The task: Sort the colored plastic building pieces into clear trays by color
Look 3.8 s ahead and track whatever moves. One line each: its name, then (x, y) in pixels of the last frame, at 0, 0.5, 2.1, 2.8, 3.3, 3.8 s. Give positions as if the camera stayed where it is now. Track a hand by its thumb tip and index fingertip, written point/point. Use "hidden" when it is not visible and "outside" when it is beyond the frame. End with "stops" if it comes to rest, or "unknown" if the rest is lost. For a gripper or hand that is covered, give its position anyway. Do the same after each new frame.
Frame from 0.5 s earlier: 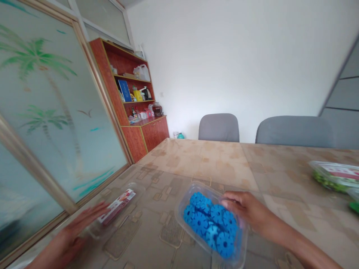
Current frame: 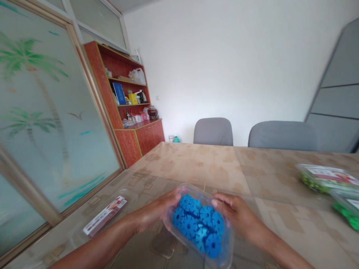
clear plastic tray (blue pieces): (198, 225) (145, 168) (157, 155) stops
blue plastic building pieces: (198, 225) (146, 170) (165, 184) stops
clear plastic tray (green pieces): (348, 212) (348, 212) (348, 212) (348, 212) outside (340, 249)
clear lid with pink-red label: (349, 201) (349, 201) (349, 201) (349, 201) outside (341, 239)
green plastic building pieces: (347, 214) (347, 214) (347, 214) (347, 214) outside (344, 255)
left hand: (178, 191)/(187, 188) (138, 164)/(137, 157) (154, 151)/(150, 149) (285, 213)/(291, 204) outside/(338, 195) (264, 222)/(259, 204)
right hand: (213, 199)/(216, 212) (213, 197)/(211, 197) (226, 202)/(224, 203) outside outside (335, 211)/(342, 224)

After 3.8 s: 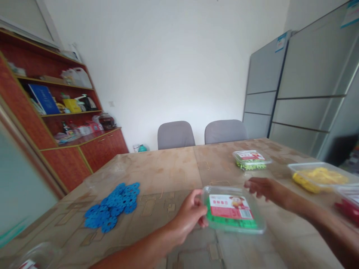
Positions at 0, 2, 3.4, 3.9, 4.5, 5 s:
clear plastic tray (green pieces): (232, 214) (161, 249) hidden (159, 257) (160, 255) (157, 249)
clear lid with pink-red label: (232, 207) (160, 246) (100, 262) outside outside outside
green plastic building pieces: (231, 219) (149, 254) hidden (152, 264) (156, 260) (154, 253)
left hand: (206, 211)/(205, 195) outside/(168, 228) (121, 249)/(133, 237) outside outside (136, 236)/(151, 220)
right hand: (247, 183)/(252, 191) (164, 217)/(169, 228) unknown

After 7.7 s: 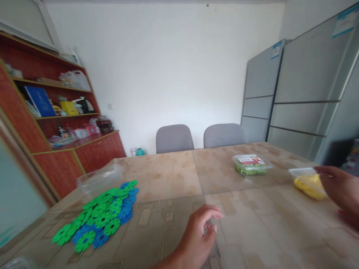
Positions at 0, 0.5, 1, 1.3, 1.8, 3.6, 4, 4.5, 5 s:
clear plastic tray (red pieces): (351, 220) (269, 236) (205, 250) outside (169, 266) (169, 268) outside outside (169, 268)
clear lid with crimson label: hidden hidden (189, 245) (157, 268) (155, 263) (110, 268) outside outside outside
red plastic building pieces: hidden hidden (209, 253) outside outside outside outside (174, 263) (175, 268)
left hand: (210, 231)/(223, 221) (210, 242)/(225, 233) outside/(176, 222) outside/(162, 240) outside/(173, 237) outside/(150, 236) (125, 255)/(145, 238) outside outside

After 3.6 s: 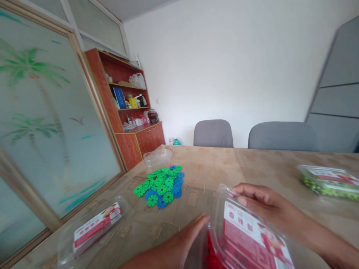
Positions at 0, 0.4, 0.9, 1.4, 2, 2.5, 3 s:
clear plastic tray (red pieces): (236, 253) (216, 253) (216, 253) (235, 252) (185, 209) (148, 170) (147, 164)
clear lid with crimson label: (251, 234) (215, 245) (99, 204) (115, 204) (96, 220) stops
red plastic building pieces: (220, 256) (224, 253) (229, 249) (234, 255) (186, 209) (150, 173) (152, 188)
left hand: outside/(207, 216) (196, 223)/(204, 216) (80, 208)/(79, 203) (107, 218)/(108, 208) (160, 200)/(169, 187) (143, 174)/(145, 160) (145, 175)/(150, 162)
right hand: (238, 197)/(232, 204) (217, 209)/(211, 213) (231, 211)/(235, 219) (230, 230)/(252, 243) (229, 195)/(221, 198) (228, 203)/(221, 207) (228, 205)/(222, 209)

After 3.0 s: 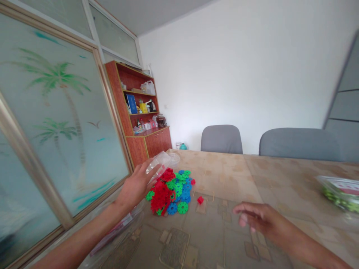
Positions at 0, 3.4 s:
clear plastic tray (red pieces): (158, 168) (199, 160)
left hand: (156, 178)/(160, 166) (213, 242)/(212, 223)

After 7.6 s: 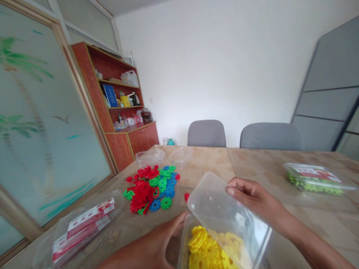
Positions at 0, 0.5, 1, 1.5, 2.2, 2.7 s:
clear tub of yellow pieces: (216, 247) (218, 245) (218, 245) (218, 245) (196, 228) (135, 165)
plain clear plastic lid: (229, 217) (182, 231) (79, 226) (88, 221) stops
left hand: outside/(193, 210) (160, 205)/(166, 193) (52, 213)/(52, 207) (91, 210)/(94, 204) (172, 202)/(184, 198) (129, 161)/(126, 153)
right hand: (227, 190)/(232, 200) (213, 201)/(211, 212) (216, 199)/(216, 207) (229, 221)/(243, 230) (220, 204)/(219, 218) (219, 202)/(218, 210)

